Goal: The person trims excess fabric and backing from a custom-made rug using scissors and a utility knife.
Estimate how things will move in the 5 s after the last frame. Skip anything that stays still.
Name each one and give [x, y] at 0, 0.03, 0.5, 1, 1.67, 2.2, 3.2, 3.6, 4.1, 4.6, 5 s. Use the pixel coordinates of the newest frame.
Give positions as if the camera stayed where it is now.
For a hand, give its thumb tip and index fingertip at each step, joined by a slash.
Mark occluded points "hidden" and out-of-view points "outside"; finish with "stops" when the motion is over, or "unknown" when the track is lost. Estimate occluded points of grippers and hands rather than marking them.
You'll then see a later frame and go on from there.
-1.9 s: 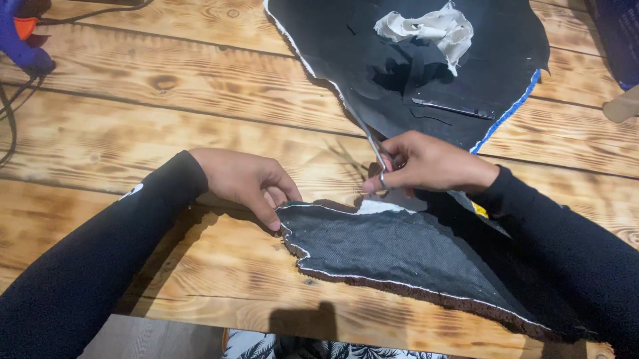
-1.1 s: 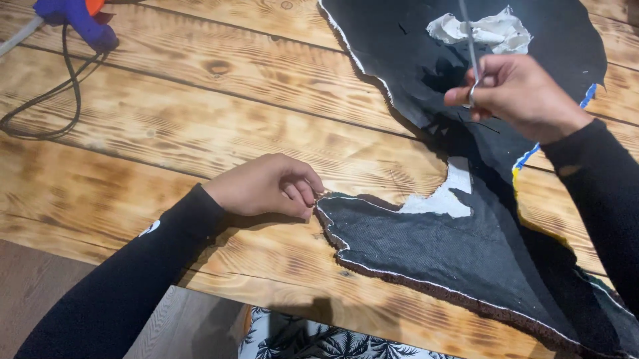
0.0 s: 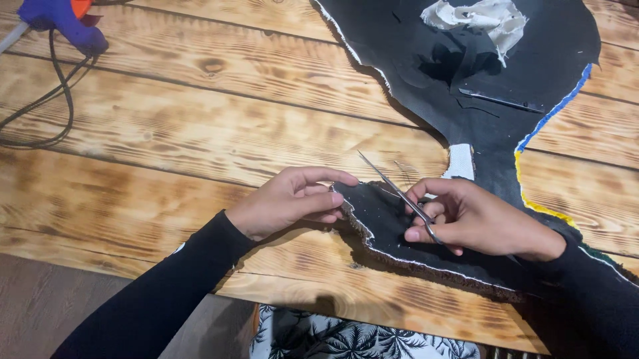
small silver scissors: [404, 197] [404, 198] [406, 236] [401, 234] [400, 234] [407, 238] [408, 236] [409, 234] [405, 231] [402, 231] [410, 226]
right hand: [410, 237]/[409, 224] [410, 238]/[410, 227] [442, 270]/[431, 284] [440, 265]/[435, 281] [430, 271]/[425, 276] [444, 268]/[430, 280] [447, 270]/[432, 278] [448, 263]/[436, 279] [444, 258]/[440, 275] [429, 266]/[427, 271] [447, 254]/[433, 273]

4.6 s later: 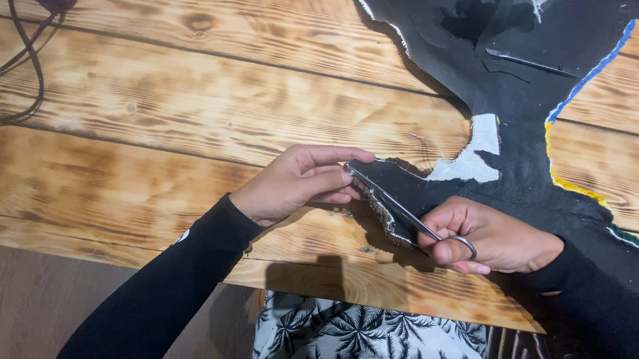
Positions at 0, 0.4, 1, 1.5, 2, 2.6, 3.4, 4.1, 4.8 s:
black-backed tufted rug: [513, 102] [513, 102] [521, 97] [521, 97] [521, 97] [521, 97] [521, 97] [521, 97] [518, 85]
small silver scissors: [409, 215] [419, 211] [414, 205] [414, 204] [413, 202] [497, 181] [525, 171] [573, 158] outside
left hand: [347, 175]/[368, 157] [344, 177]/[366, 154] [335, 187]/[328, 154] [326, 178]/[326, 154] [320, 166]/[319, 147] [462, 61]/[461, 63] [436, 122]/[429, 117] [438, 177]/[427, 174] [445, 191]/[429, 138]
right hand: [439, 253]/[434, 257] [460, 242]/[442, 259] [440, 235]/[430, 250] [441, 232]/[432, 248] [435, 229]/[431, 247] [506, 211]/[494, 237] [512, 206]/[505, 219] [561, 200]/[553, 194] outside/[617, 190]

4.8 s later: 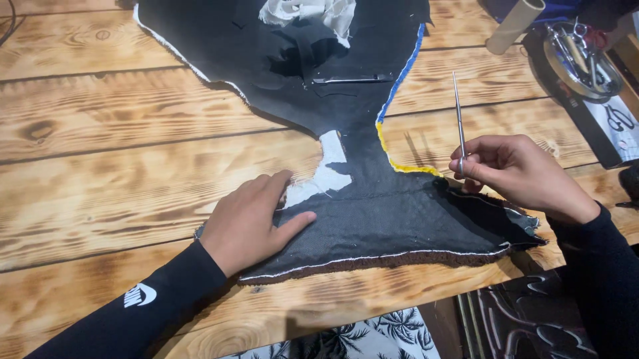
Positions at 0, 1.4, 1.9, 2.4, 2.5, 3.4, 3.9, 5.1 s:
black-backed tufted rug: [339, 110] [348, 119] [348, 112] [347, 114] [349, 115] [336, 107] [337, 104] [310, 97]
small silver scissors: [460, 130] [419, 122] [438, 98] [388, 83] [384, 84] [411, 110] [417, 89] [422, 33]
left hand: [310, 218]/[289, 173] [330, 151]/[325, 116] [319, 154]/[318, 95] [322, 155]/[318, 98] [322, 155]/[320, 99] [207, 86]/[214, 32] [201, 78]/[223, 52] [268, 150]/[279, 113]
right hand: [463, 165]/[453, 167] [424, 157]/[423, 153] [441, 129]/[441, 123] [398, 115]/[399, 106] [395, 116]/[395, 107] [386, 142]/[396, 139] [398, 120]/[408, 114] [411, 77]/[443, 68]

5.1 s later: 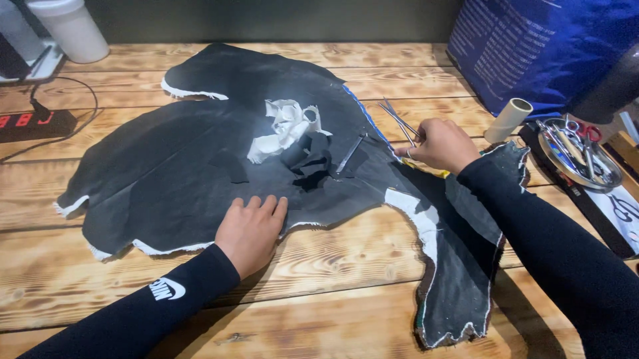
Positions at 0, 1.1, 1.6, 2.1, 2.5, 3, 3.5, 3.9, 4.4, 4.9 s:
black-backed tufted rug: [305, 179] [319, 159] stops
small silver scissors: [401, 123] [388, 108] [398, 118] [392, 133] [367, 123] stops
slim metal utility knife: [350, 154] [353, 148] [409, 109] [395, 128] [373, 113] [409, 149] [419, 195] [409, 194] [402, 196] [399, 198]
pile of white and black fabric scraps: [293, 142] [303, 114] [292, 109] [293, 105] [318, 102] stops
left hand: [266, 229]/[277, 195] [330, 182]/[333, 155] [303, 156]/[301, 155] [289, 153]/[280, 148] [347, 191]/[338, 176] [368, 202]/[369, 196] [377, 206]/[373, 203] [383, 203]/[377, 201] stops
right hand: [398, 157]/[426, 148] [378, 148]/[370, 131] [412, 127]/[416, 127] [397, 158]/[410, 151] [363, 147]/[376, 143] [403, 171]/[398, 168] [418, 218]/[410, 211] [413, 219]/[402, 206] [399, 220]/[398, 202] [391, 224]/[400, 205]

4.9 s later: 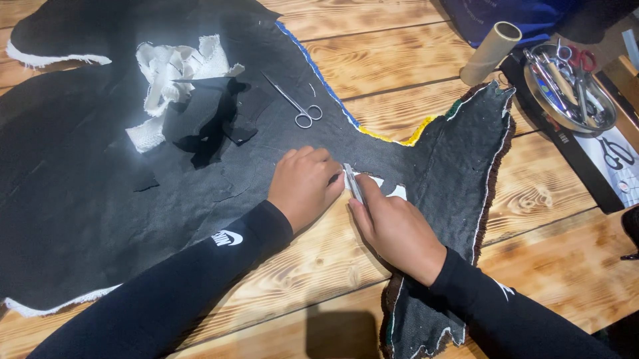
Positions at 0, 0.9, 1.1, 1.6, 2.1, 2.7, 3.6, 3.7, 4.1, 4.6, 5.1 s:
slim metal utility knife: [354, 186] [389, 179] [407, 109] [373, 110] [369, 110] [354, 111] [333, 109] [332, 109] [331, 111] [339, 108] [340, 109]
right hand: [353, 205]/[359, 179] [390, 161]/[377, 155] [389, 123]/[380, 127] [357, 126]/[358, 134] [355, 128]/[356, 134] [343, 126]/[350, 135] [326, 126]/[341, 138] [324, 125]/[338, 137] [324, 127]/[339, 138] [332, 125]/[346, 137] [330, 124]/[343, 137]

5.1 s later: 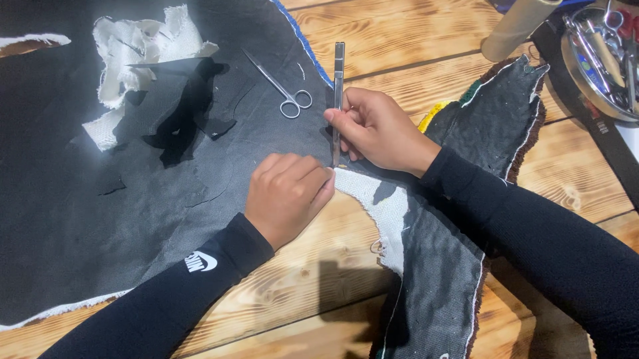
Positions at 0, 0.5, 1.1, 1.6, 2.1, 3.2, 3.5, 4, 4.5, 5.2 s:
small silver scissors: [283, 92] [283, 92] [283, 92] [283, 92] [283, 92] [291, 92] [346, 104] [375, 165] stops
left hand: [333, 182]/[325, 181] [332, 181]/[323, 182] [332, 182]/[324, 180] [333, 180]/[323, 182] [332, 183]/[321, 184] [318, 183]/[316, 173] [318, 162]/[317, 155] [312, 161]/[315, 153] stops
right hand: [327, 116]/[341, 130] [328, 115]/[341, 129] [326, 115]/[341, 128] [325, 113]/[338, 125] [324, 112]/[338, 127] [321, 114]/[324, 98] [374, 126]/[375, 107] [410, 191]/[413, 157] [405, 184]/[405, 154] [413, 175]/[406, 149]

